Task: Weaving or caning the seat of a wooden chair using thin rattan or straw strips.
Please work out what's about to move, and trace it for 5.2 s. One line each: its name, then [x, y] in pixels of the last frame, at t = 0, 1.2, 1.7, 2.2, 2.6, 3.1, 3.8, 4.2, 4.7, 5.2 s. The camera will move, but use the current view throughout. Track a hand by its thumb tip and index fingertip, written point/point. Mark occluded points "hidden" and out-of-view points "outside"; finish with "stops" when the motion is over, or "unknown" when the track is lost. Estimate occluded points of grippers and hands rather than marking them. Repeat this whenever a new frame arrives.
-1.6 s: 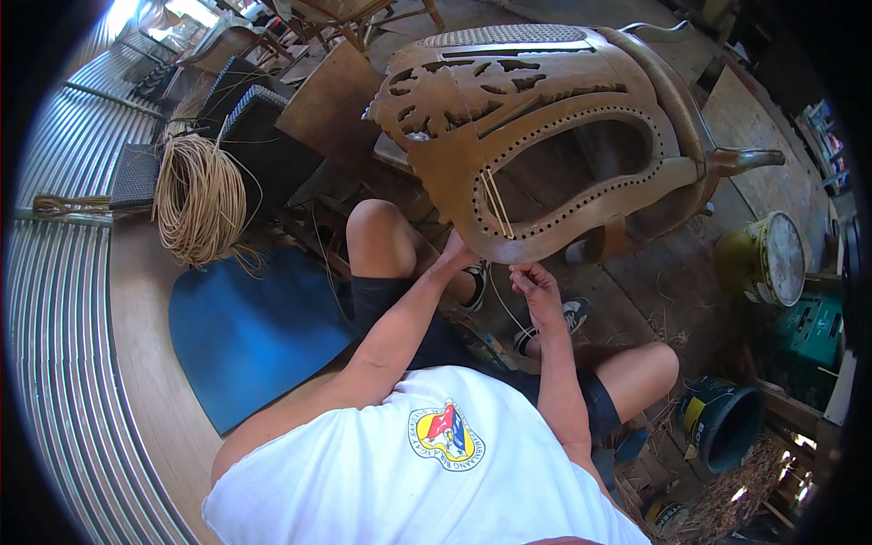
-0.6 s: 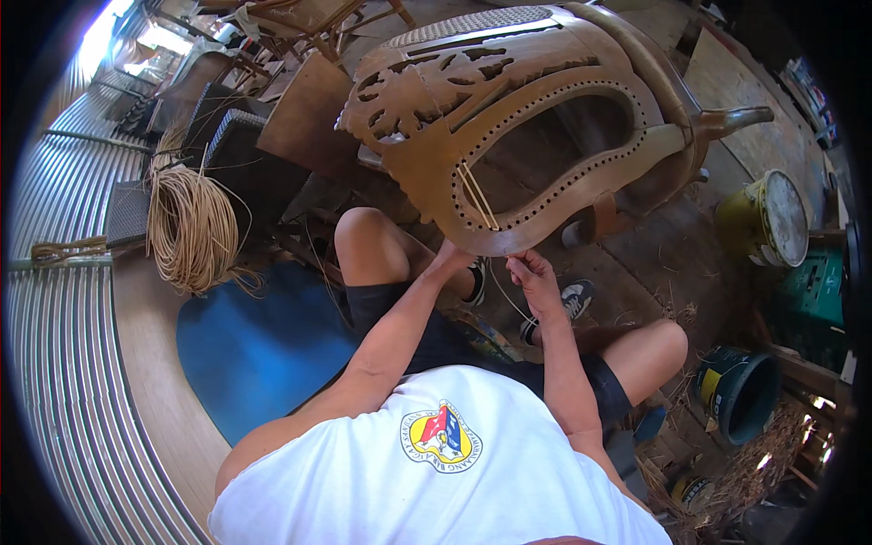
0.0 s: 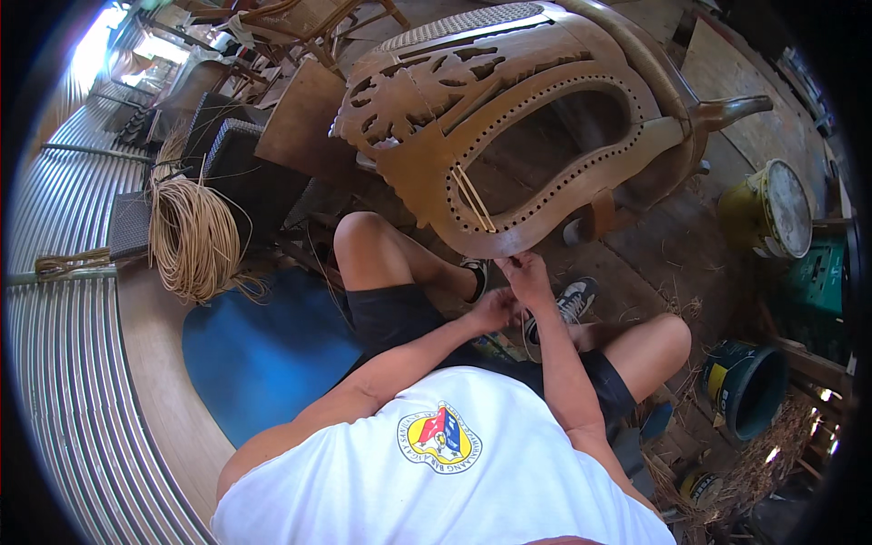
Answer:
thin rattan strip: [522, 320] [494, 271] [494, 272] [500, 264] [500, 268] [481, 197] [558, 198] [634, 309] [570, 300] [531, 256]
left hand: [522, 301]/[527, 299] [481, 263]/[488, 234] [475, 244]/[476, 221] [462, 242]/[470, 224] [443, 196]/[465, 184] [444, 193]/[467, 178] [478, 213]/[480, 193] [461, 191]/[478, 180] [460, 183]/[475, 172] [453, 194]/[480, 184]
right hand: [501, 252]/[499, 250] [501, 279]/[497, 277] [500, 284]/[495, 285] [505, 273]/[502, 274] [510, 281]/[507, 277] [519, 256]/[526, 228] [641, 295]/[655, 281] [788, 481]/[774, 489] [729, 299]/[742, 295] [498, 204]/[501, 195]

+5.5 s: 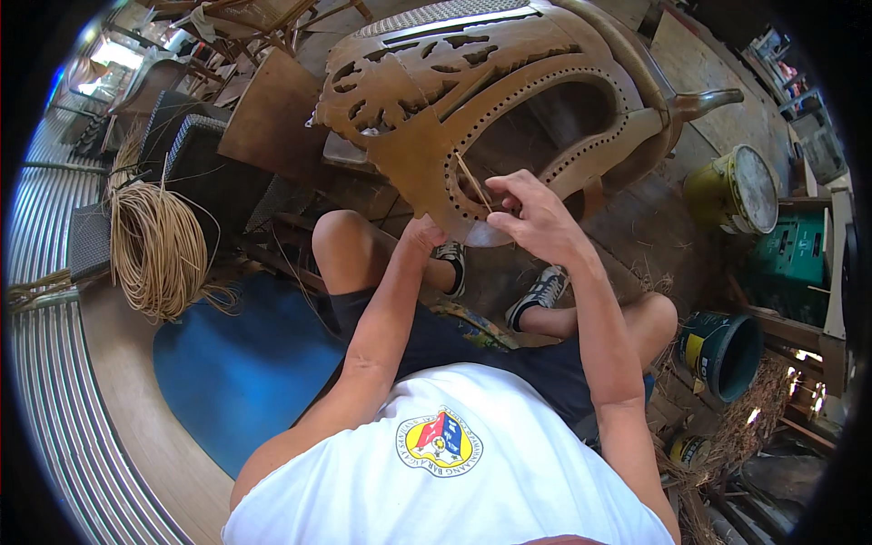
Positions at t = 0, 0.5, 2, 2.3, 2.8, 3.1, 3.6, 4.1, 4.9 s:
thin rattan strip: [476, 187] [502, 232] [502, 248] [503, 247] [496, 228] [491, 223] [494, 215] [494, 217] [501, 264]
left hand: [461, 203]/[478, 185] [471, 227]/[483, 206] [461, 201]/[477, 200] [463, 203]/[472, 194] [461, 200]/[475, 197] [462, 201]/[481, 196] [467, 203]/[484, 204] [472, 211]/[487, 205] [493, 259]/[497, 259]
right hand: [495, 218]/[492, 189] [507, 247]/[513, 235] [505, 222]/[504, 207] [507, 217]/[507, 203] [499, 237]/[505, 230] [494, 227]/[499, 229] [494, 222]/[496, 217] [496, 227]/[499, 217] [499, 241]/[511, 224]

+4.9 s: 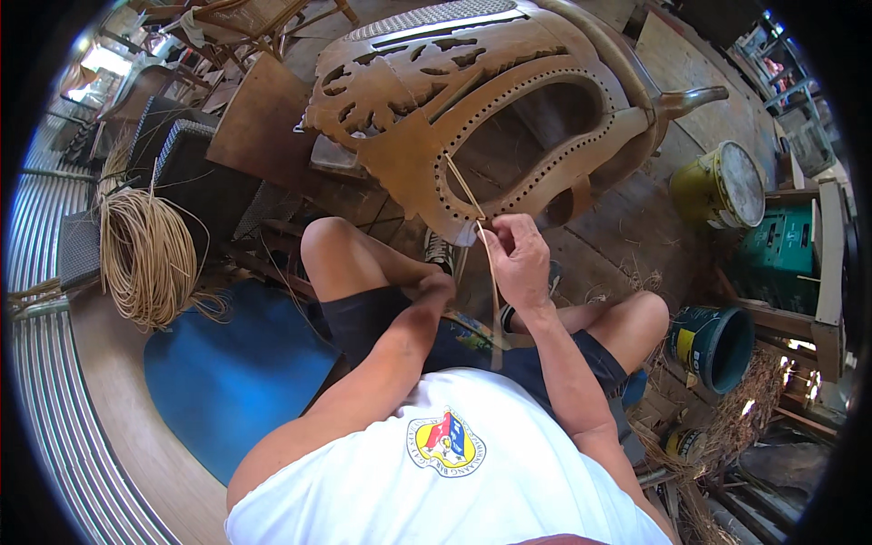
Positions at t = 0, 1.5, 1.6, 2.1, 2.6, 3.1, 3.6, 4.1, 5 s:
thin rattan strip: [490, 266] [482, 271] [483, 276] [498, 307] [502, 290] [605, 298] [483, 326] [484, 317] [503, 249]
right hand: [489, 242]/[500, 224] [489, 299]/[471, 293] [488, 312]/[474, 307] [515, 345]/[494, 348] [526, 325]/[508, 328] [695, 364]/[694, 364] [503, 257]/[508, 245] [498, 251]/[505, 237] [496, 294]/[503, 289]

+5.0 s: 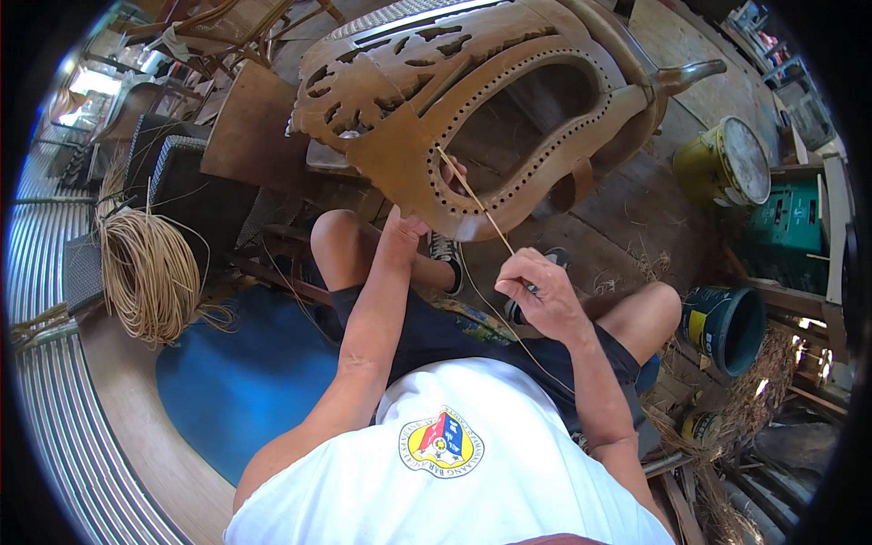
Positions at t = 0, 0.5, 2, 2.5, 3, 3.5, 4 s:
thin rattan strip: [504, 241] [493, 309] [466, 183] [466, 166] [474, 135] [457, 166] [458, 179]
left hand: [430, 172]/[448, 161] [446, 193]/[462, 179] [455, 198]/[463, 177] [442, 193]/[457, 175] [439, 180]/[446, 170] [440, 183]/[439, 172] [446, 213]/[439, 197]
right hand: [499, 288]/[506, 283] [517, 251]/[525, 231] [440, 157]/[438, 159] [425, 119]/[430, 125] [478, 145]/[476, 155] [464, 176]/[464, 162] [481, 193]/[475, 180]

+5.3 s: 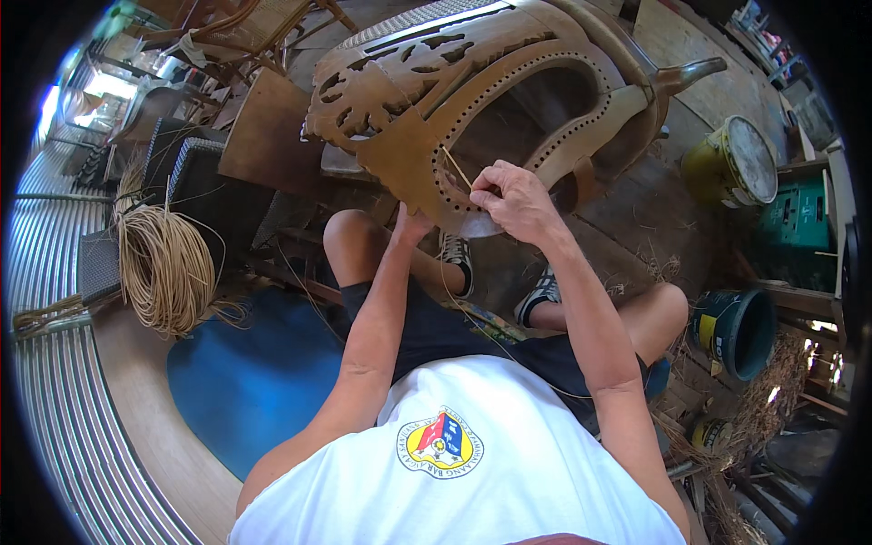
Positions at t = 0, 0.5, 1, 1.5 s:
thin rattan strip: [461, 173] [483, 167] [566, 201] [609, 266]
left hand: [449, 200]/[445, 183] [449, 202]/[444, 192] [452, 220]/[449, 213] [443, 200]/[437, 191]
right hand: [479, 198]/[483, 194] [508, 199]/[508, 201] [662, 264]/[659, 260] [750, 451]/[751, 459]

